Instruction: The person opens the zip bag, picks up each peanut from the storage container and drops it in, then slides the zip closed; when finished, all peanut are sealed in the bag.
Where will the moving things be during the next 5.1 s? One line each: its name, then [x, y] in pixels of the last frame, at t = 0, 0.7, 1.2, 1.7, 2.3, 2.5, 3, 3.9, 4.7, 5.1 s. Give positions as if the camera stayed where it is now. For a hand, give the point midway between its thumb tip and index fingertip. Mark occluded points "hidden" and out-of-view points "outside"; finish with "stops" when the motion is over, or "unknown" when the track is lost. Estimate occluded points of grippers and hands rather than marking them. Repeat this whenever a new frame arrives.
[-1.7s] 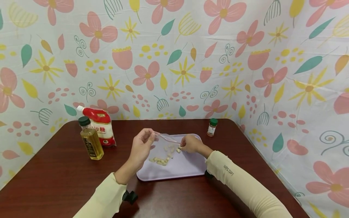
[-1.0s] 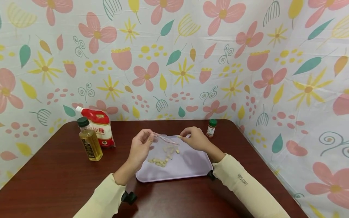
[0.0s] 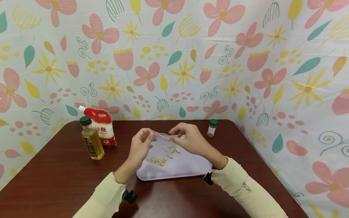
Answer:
clear zip bag: [161, 150] [161, 151] [162, 151] [161, 151] [159, 151] [158, 150] [153, 152] [149, 155] [145, 155] [137, 159]
peanut in shell: [178, 150] [178, 150] [178, 150] [178, 150] [178, 150] [178, 150] [178, 150] [176, 147] [167, 139] [160, 142]
left hand: [159, 133] [159, 133] [164, 137] [170, 138] [166, 138] [165, 138] [162, 139] [161, 143] [156, 142] [151, 145]
right hand: [175, 137] [180, 145] [176, 145] [173, 145] [176, 140] [180, 139] [184, 149] [181, 148] [173, 142] [165, 145]

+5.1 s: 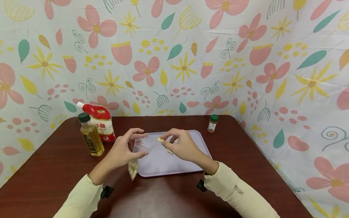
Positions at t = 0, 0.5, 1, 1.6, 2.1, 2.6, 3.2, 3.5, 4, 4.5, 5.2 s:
peanut in shell: [160, 140] [152, 144] hidden hidden hidden hidden hidden hidden hidden hidden hidden
peanut in shell: [170, 152] [170, 152] [170, 152] [170, 152] [170, 152] [169, 152] [168, 148] [167, 147] [163, 146] [160, 141] [150, 144]
right hand: [165, 142] [159, 146] [157, 146] [171, 144] [176, 151] [177, 154] [176, 150] [174, 149] [168, 146] [164, 141] [156, 144]

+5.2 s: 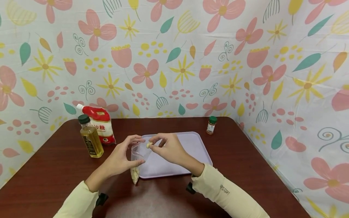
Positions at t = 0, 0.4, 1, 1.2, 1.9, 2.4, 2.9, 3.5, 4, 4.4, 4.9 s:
peanut in shell: hidden hidden hidden hidden [172, 148] [172, 148] [172, 148] [165, 145] [156, 141] [145, 144] hidden
right hand: [155, 145] [155, 145] [165, 143] [167, 143] [175, 146] [177, 148] [176, 149] [169, 145] [160, 142] [150, 146] [154, 141]

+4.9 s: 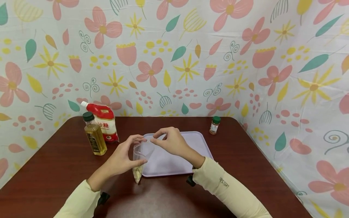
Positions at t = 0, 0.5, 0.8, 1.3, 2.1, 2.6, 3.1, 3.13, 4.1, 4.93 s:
peanut in shell: [168, 146] [168, 146] [168, 146] [168, 146] [168, 146] [167, 145] [166, 145] [166, 145] [156, 138] hidden
right hand: [157, 140] [166, 138] [169, 141] [172, 144] [173, 147] [173, 147] [171, 146] [170, 145] [160, 139] [155, 139]

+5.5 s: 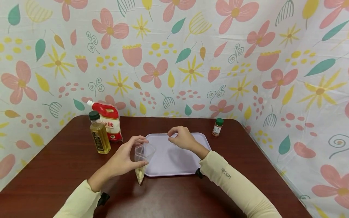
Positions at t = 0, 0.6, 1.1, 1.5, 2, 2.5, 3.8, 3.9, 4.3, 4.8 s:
clear zip bag: [142, 160] [143, 161] [143, 162] [142, 162] [142, 161] [142, 161] [143, 164] [144, 163] [148, 159] [154, 160]
peanut in shell: hidden [176, 143] [176, 143] [175, 144] [169, 140] [160, 138] hidden hidden hidden hidden
left hand: [153, 151] [153, 151] [153, 152] [153, 152] [152, 151] [151, 151] [146, 152] [144, 150] [144, 147] [147, 145]
right hand: [173, 137] [180, 141] [182, 143] [182, 145] [175, 142] [167, 141] [154, 164] [155, 162] [162, 153] [170, 148]

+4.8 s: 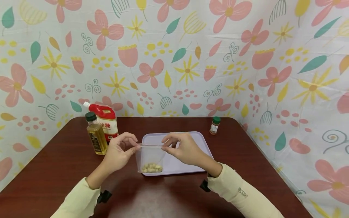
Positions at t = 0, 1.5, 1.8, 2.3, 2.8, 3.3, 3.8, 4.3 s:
clear zip bag: [151, 159] [160, 160] [160, 159] [158, 158] [154, 158] [146, 161] [127, 161] [124, 154]
left hand: [144, 145] [160, 145] [157, 145] [152, 145] [144, 146] [135, 147] [120, 146] [117, 138]
right hand: [167, 147] [164, 148] [166, 148] [172, 145] [171, 145] [165, 148] [158, 151] [179, 145]

